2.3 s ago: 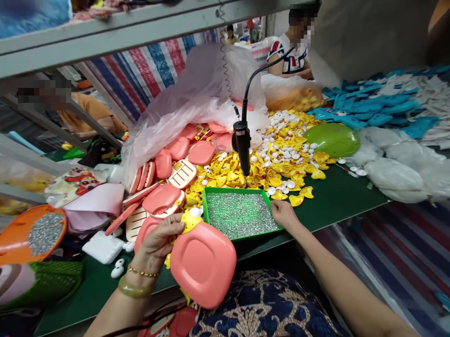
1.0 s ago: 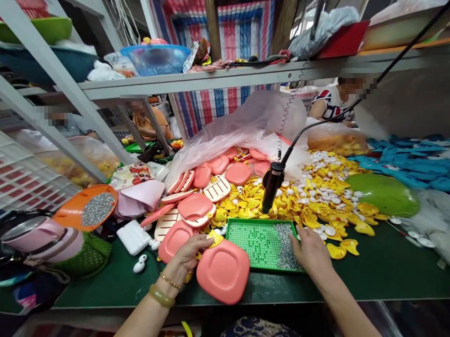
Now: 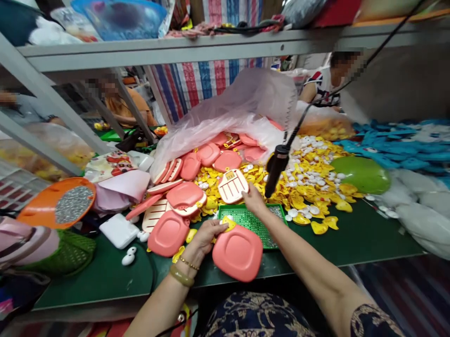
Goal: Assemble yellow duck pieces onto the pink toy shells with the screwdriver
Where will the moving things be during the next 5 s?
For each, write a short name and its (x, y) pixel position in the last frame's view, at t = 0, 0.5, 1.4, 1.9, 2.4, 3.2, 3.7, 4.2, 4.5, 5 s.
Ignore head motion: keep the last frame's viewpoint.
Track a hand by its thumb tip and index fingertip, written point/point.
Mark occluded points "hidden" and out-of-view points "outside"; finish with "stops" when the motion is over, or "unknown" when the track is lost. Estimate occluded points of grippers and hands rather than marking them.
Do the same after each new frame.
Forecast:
pink toy shell with yellow duck: (238, 252) (244, 250) (253, 254) (251, 255) (254, 254) (254, 255) (252, 258) stops
black electric screwdriver: (277, 169) (277, 169) (274, 157) (277, 174) (272, 196) (275, 196) (252, 205) (242, 208) (240, 206) (263, 201)
left hand: (230, 226)/(224, 230) (240, 226)/(237, 226) (246, 231)/(247, 230) (247, 228)/(246, 228) (249, 226)/(246, 229) (248, 227)/(242, 230) (248, 229)/(241, 230) unknown
right hand: (243, 191)/(241, 184) (311, 211)/(305, 207) (258, 173)/(268, 163) (280, 181)/(283, 174) (277, 209)/(273, 202) (288, 211)/(276, 200) (271, 220)/(258, 207) (259, 229)/(245, 212) (256, 229)/(243, 212) (276, 213)/(269, 202)

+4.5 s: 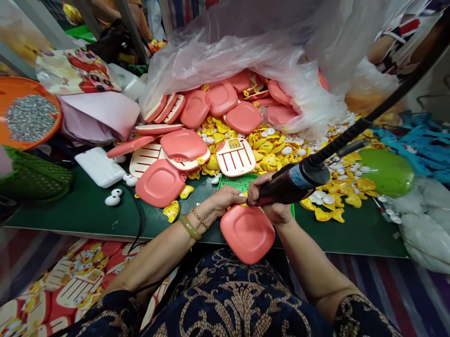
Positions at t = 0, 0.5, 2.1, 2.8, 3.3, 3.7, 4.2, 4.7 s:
black electric screwdriver: (292, 183) (311, 182) (297, 169) (351, 170) (377, 171) (373, 181) (432, 185) (418, 172)
right hand: (278, 211)/(259, 185) (300, 196)/(288, 180) (289, 192)/(264, 165) (357, 192)/(312, 165) (428, 182)/(353, 162) (427, 189)/(356, 169) outside/(406, 177) outside/(391, 164)

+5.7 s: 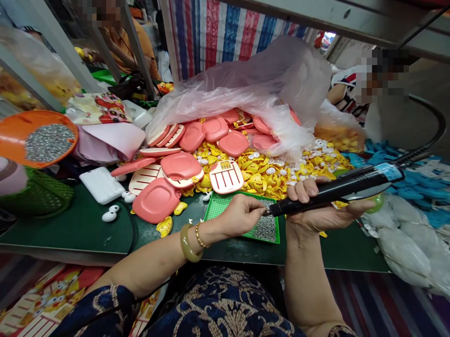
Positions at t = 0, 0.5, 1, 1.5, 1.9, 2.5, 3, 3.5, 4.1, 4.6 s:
black electric screwdriver: (337, 189) (340, 186) (331, 191) (330, 191) (322, 189) (334, 181) (334, 178) (317, 170) (276, 156) (276, 156)
pink toy shell with cream striped face: (226, 177) (226, 177) (226, 177) (226, 177) (226, 177) (226, 177) (226, 177) (226, 177) (222, 179) (237, 152)
left hand: (268, 212)/(269, 221) (268, 218)/(270, 204) (270, 212)/(271, 212) (269, 217)/(268, 205) (267, 209)/(267, 207) (265, 207)/(267, 206) (264, 206)/(261, 210) (241, 218)/(233, 215) (150, 221)/(144, 225) (165, 221)/(144, 206)
right hand: (384, 200)/(323, 185) (395, 203)/(332, 185) (386, 205)/(322, 181) (386, 202)/(324, 184) (373, 200)/(320, 181) (366, 203)/(318, 182) (361, 201)/(315, 180) (314, 175)/(305, 173) (227, 180)/(236, 174) (242, 151)/(248, 151)

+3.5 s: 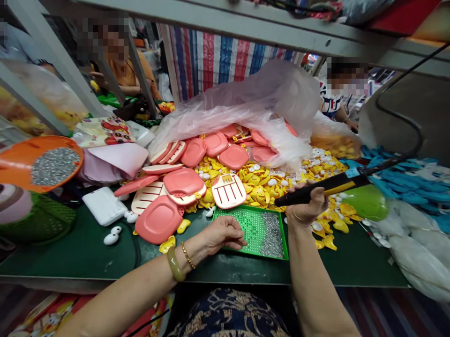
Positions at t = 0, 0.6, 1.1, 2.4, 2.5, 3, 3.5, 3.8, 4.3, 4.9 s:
black electric screwdriver: (322, 188) (281, 176) stops
pink toy shell with cream striped face: (229, 191) (226, 194) (239, 165) (252, 157) (252, 157) (252, 157) (245, 156) (235, 249) (241, 264) (245, 287)
pink toy shell: (159, 220) (159, 220) (157, 224) (177, 192) (176, 194) (180, 194) stops
pink toy shell: (183, 183) (183, 183) (183, 183) (198, 170) (198, 170) stops
yellow duck piece: hidden hidden hidden hidden hidden (237, 175) (248, 183) (267, 285) (271, 227) (271, 227)
left hand: (249, 235)/(240, 231) (156, 242)/(150, 247) (170, 241)/(149, 225) (180, 206)/(173, 196) (182, 212)/(175, 200) (181, 241)/(174, 225) (171, 238)/(167, 224) (229, 235)/(234, 225) (241, 244)/(244, 241) (239, 266)/(238, 260)
right hand: (318, 187)/(308, 185) (232, 195)/(239, 187) (244, 165)/(250, 164) (200, 201)/(200, 196) (200, 198)/(201, 194) (239, 166)/(241, 170) (247, 175)/(243, 176) (252, 262)/(241, 261) (257, 243)/(250, 236) unknown

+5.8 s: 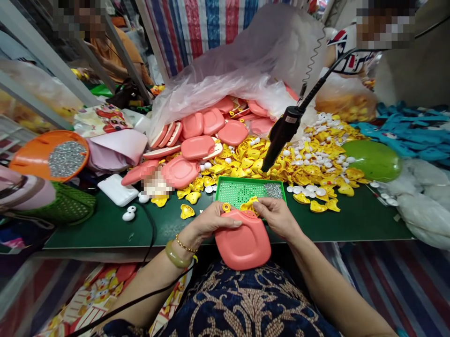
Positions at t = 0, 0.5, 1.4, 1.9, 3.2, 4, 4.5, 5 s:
pink toy shell with cream striped face: (243, 240) (242, 246) (242, 245) (243, 244) (204, 248) (221, 243) (233, 244) (240, 241)
yellow duck piece: (250, 204) (249, 212) (248, 209) (249, 208) (195, 212) (211, 209) (224, 210) hidden
yellow duck piece: hidden hidden hidden hidden hidden (247, 194) (245, 204) (239, 209)
left hand: (242, 225)/(243, 223) (243, 230)/(244, 225) (243, 224)/(243, 223) (244, 222)/(243, 222) (197, 226)/(199, 221) (217, 221)/(222, 213) (231, 221)/(234, 215) (243, 220)/(245, 212)
right hand: (251, 204)/(251, 212) (257, 213)/(261, 227) (257, 211)/(253, 219) (259, 212)/(254, 219) (222, 185)/(217, 188) (249, 196)/(246, 188) (248, 205)/(243, 198) (247, 214)/(238, 201)

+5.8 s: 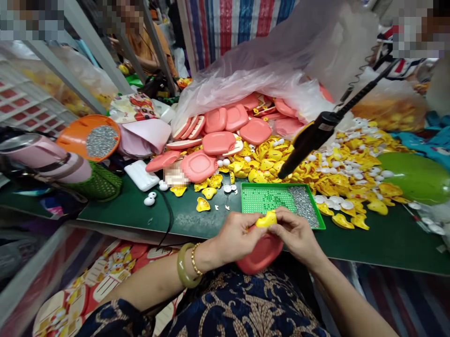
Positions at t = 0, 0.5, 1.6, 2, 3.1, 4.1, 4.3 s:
pink toy shell with cream striped face: (259, 250) (261, 240) (295, 248) (249, 244) (273, 245) (258, 235) (257, 235)
yellow duck piece: (266, 220) (270, 208) (311, 219) (253, 216) (302, 243) (303, 246) (303, 248)
small white plastic piece: hidden hidden (280, 203) (280, 203) (302, 229) (303, 232) (303, 236)
left hand: (268, 227)/(268, 235) (201, 202)/(202, 200) (291, 219)/(290, 216) (258, 227)/(261, 219) (286, 246)/(298, 221) (277, 252)/(298, 223) (279, 251)/(301, 224)
right hand: (268, 225)/(268, 226) (273, 213)/(272, 211) (315, 224)/(310, 222) (271, 214)/(264, 213) (307, 234)/(304, 220) (307, 239)/(305, 226) (310, 241)/(302, 229)

